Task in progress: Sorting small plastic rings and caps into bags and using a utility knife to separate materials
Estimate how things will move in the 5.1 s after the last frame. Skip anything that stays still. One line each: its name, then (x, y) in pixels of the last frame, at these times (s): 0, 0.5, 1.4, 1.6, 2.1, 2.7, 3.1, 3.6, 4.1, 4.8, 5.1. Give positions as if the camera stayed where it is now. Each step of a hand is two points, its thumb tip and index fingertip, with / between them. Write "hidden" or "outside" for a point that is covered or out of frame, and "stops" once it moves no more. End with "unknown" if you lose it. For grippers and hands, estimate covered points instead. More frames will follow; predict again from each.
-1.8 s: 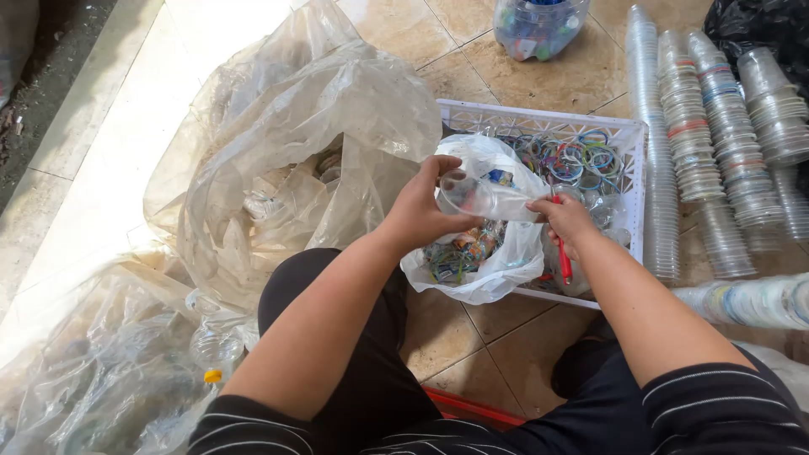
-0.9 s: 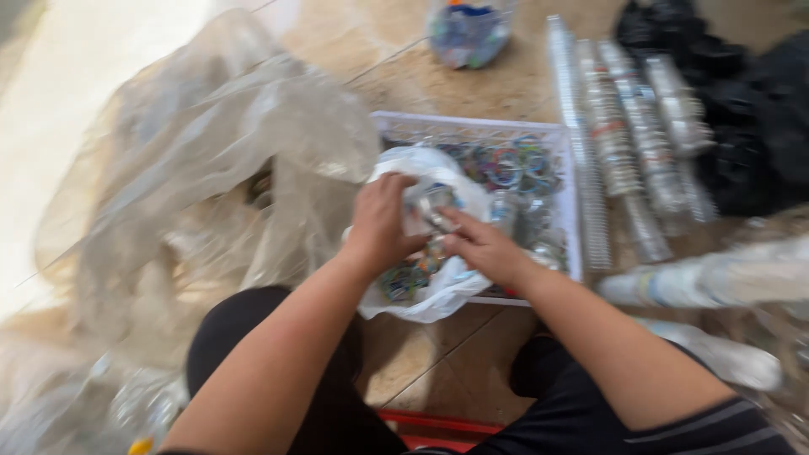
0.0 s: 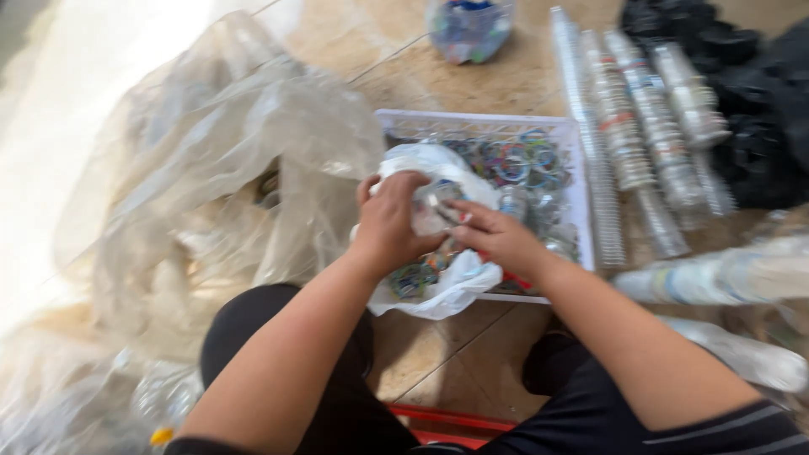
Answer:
red utility knife: (487, 253) (476, 219) (475, 223) (469, 210) (467, 217) (465, 203) (473, 198) (474, 194) (528, 247) (507, 239) (525, 234)
clear plastic cup: (432, 209) (432, 205) (423, 204) (426, 202) (432, 205) (424, 196) (439, 211) (438, 216) (428, 208) (439, 204) (462, 206)
left hand: (444, 239)/(427, 182) (445, 228)/(428, 180) (442, 236)/(432, 188) (446, 229)/(434, 182) (449, 237)/(429, 181) (444, 218)/(426, 160) (444, 197)/(436, 199) (442, 194)/(437, 194) (400, 176)/(409, 173) (407, 195)/(405, 186) (424, 198)/(425, 190)
right hand: (458, 231)/(447, 198) (462, 225)/(451, 194) (464, 226)/(447, 203) (467, 215)/(452, 190) (470, 221)/(453, 192) (468, 213)/(455, 190) (477, 208)/(465, 187) (475, 204)/(465, 182) (491, 202)/(485, 182) (468, 217)/(483, 198) (483, 214)/(504, 196)

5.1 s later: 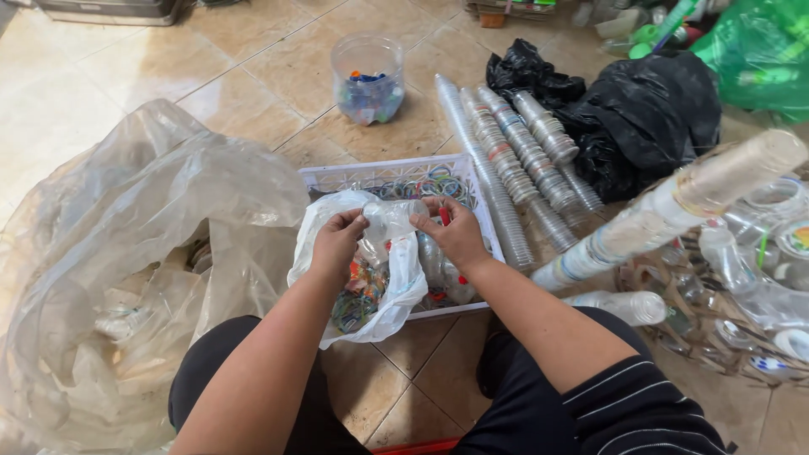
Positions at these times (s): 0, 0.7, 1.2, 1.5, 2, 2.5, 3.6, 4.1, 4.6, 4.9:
red utility knife: (449, 230) (575, 222) (750, 243) (703, 259) (734, 260) (698, 213) (638, 199) (512, 264) (527, 289) (537, 248)
clear plastic cup: (394, 219) (510, 205) (670, 221) (626, 242) (665, 233) (671, 204) hidden hidden hidden hidden
clear plastic cup with blue lid remnant: hidden (456, 271) (456, 271) (456, 271) (456, 271) (456, 271) (456, 271) (471, 278) (468, 259) (459, 211)
clear plastic cup: hidden (465, 273) (465, 273) (465, 273) (465, 273) (465, 273) (465, 273) (480, 278) (478, 259) (477, 213)
left hand: (362, 218)/(362, 213) (397, 207)/(396, 209) (390, 207)/(396, 205) (381, 205)/(387, 202) (375, 198)/(379, 197) (384, 203)/(387, 200) (386, 209)/(391, 203) (372, 200)/(372, 197) (373, 204)/(373, 201) (399, 232)/(389, 212)
right hand: (412, 219)/(426, 203) (530, 204)/(551, 187) (710, 218)/(728, 207) (665, 241)/(679, 228) (699, 242)/(719, 225) (664, 209)/(683, 200) (605, 198)/(619, 187) (492, 265)/(506, 269) (497, 252)/(508, 252) (512, 204)/(508, 214)

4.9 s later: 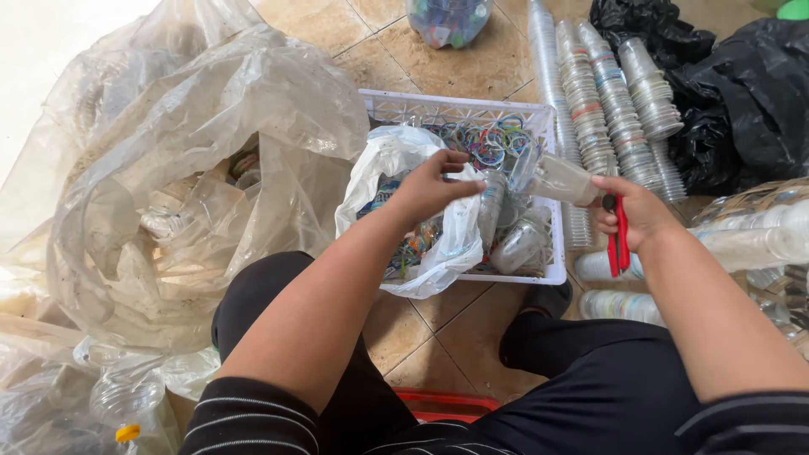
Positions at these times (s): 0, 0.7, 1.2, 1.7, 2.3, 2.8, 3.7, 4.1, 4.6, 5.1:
red utility knife: (617, 235) (578, 254) (582, 250) (602, 271) (547, 247) (536, 254) (507, 218) (506, 221) (494, 222) (503, 218)
clear plastic cup with blue lid remnant: (546, 177) (507, 199) (509, 195) (473, 172) (477, 181) (489, 189) (480, 200) (473, 200) stops
clear plastic cup: (566, 183) (530, 207) (539, 199) (548, 221) (507, 265) stops
left hand: (479, 188)/(465, 163) (496, 212)/(482, 166) (494, 202)/(478, 167) (474, 189)/(462, 134) (465, 202)/(469, 198) (464, 208)/(479, 190) (475, 223)/(481, 172) (473, 225)/(474, 176) (471, 223)/(475, 172) (476, 227)/(469, 178)
right hand: (601, 181)/(592, 191) (555, 192)/(559, 214) (564, 186)/(565, 205) (576, 215)/(576, 223) (527, 201)/(513, 187) (517, 210)/(504, 205) (495, 224)/(491, 202) (490, 225)/(487, 201) (490, 224)/(486, 196) (490, 223)/(486, 194)

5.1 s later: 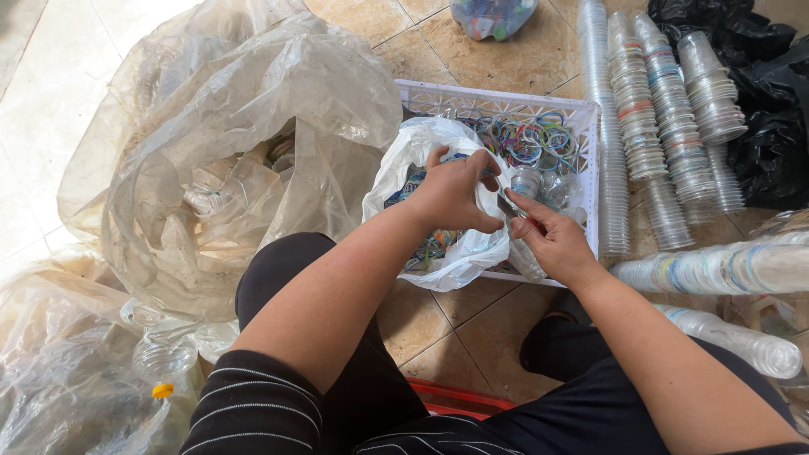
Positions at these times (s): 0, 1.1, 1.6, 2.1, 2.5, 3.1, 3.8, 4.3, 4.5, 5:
red utility knife: (527, 217) (514, 209) (509, 203) (533, 248) (499, 221) (496, 207) (511, 226) (499, 208) (496, 205) (509, 198)
clear plastic cup with blue lid remnant: (492, 192) (488, 180) (476, 176) (457, 189) (472, 194) (463, 179) (465, 189) (469, 184) (466, 179) (459, 180)
left hand: (498, 224)/(494, 174) (506, 211)/(491, 148) (490, 198)/(478, 147) (461, 215)/(462, 157) (475, 219)/(480, 167) (477, 204)/(462, 158) (479, 222)/(466, 160) (485, 207)/(465, 154) (482, 202)/(455, 153) (487, 186)/(457, 157)
right hand: (513, 222)/(511, 192) (512, 215)/(503, 193) (512, 204)/(504, 185) (506, 207)/(495, 184) (488, 220)/(485, 193) (492, 209)/(487, 189) (497, 220)/(489, 187) (498, 212)/(488, 188) (496, 209)/(486, 188) (510, 198)/(501, 176)

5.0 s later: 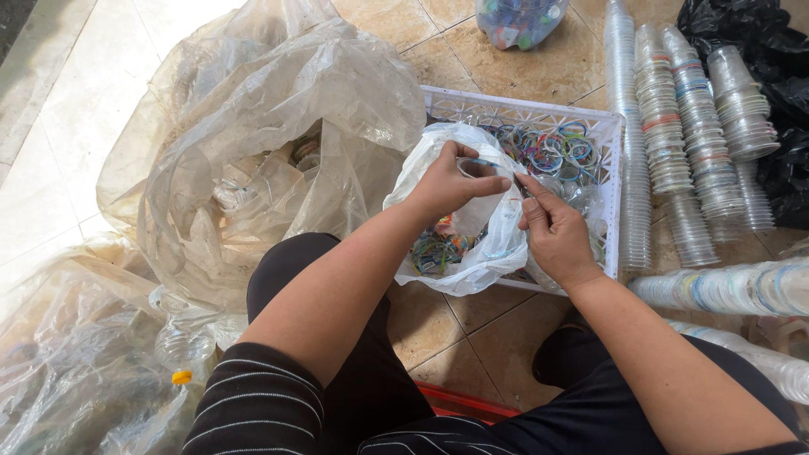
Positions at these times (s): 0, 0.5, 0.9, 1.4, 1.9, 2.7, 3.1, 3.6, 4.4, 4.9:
red utility knife: (527, 200) (522, 200) (545, 253) (549, 248) (546, 249) (521, 219) stops
clear plastic cup with blue lid remnant: (478, 181) (489, 196) (476, 192) (489, 186) (497, 188) (486, 189) (484, 186) (487, 188) (485, 186) (479, 187)
left hand: (505, 187)/(476, 158) (506, 190)/(490, 188) (483, 180)/(481, 174) (480, 182)/(494, 182) (506, 227)/(513, 142) (494, 215)/(492, 161) (492, 215)/(492, 154) (492, 211)/(498, 158) (491, 212)/(495, 158) (490, 217)/(484, 164)
right hand: (528, 200)/(519, 177) (520, 203)/(512, 182) (525, 215)/(517, 206) (535, 205)/(518, 189) (530, 208)/(515, 187) (513, 222)/(505, 191) (516, 222)/(507, 187) (511, 219)/(504, 188) (515, 218)/(507, 187) (507, 223)/(501, 191)

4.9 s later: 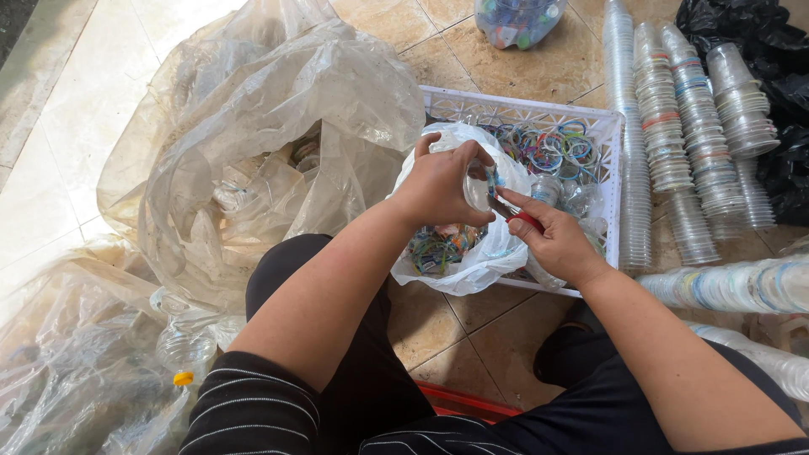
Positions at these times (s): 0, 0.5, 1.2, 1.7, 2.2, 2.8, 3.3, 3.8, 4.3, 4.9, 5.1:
red utility knife: (520, 217) (515, 207) (525, 216) (529, 223) (519, 208) (523, 218) (524, 206) (555, 247) (550, 240) (785, 236) outside
clear plastic cup with blue lid remnant: (479, 187) (478, 181) (480, 183) (486, 190) (482, 184) (486, 186) (473, 193) (457, 169) (505, 177) (722, 169) (784, 233)
left hand: (490, 216)/(485, 164) (499, 211)/(485, 165) (499, 215)/(487, 166) (501, 217)/(493, 163) (497, 210)/(488, 162) (503, 222)/(491, 167) (499, 212)/(489, 180) (486, 152)/(459, 125) (493, 138)/(476, 138) (504, 147)/(515, 141) (487, 141)/(491, 137)
right hand: (508, 222)/(501, 191) (515, 212)/(504, 190) (518, 219)/(505, 191) (527, 218)/(517, 186) (516, 214)/(505, 191) (524, 219)/(512, 182) (520, 210)/(508, 185) (515, 214)/(511, 203) (530, 192)/(535, 186) (773, 191)/(792, 172) outside

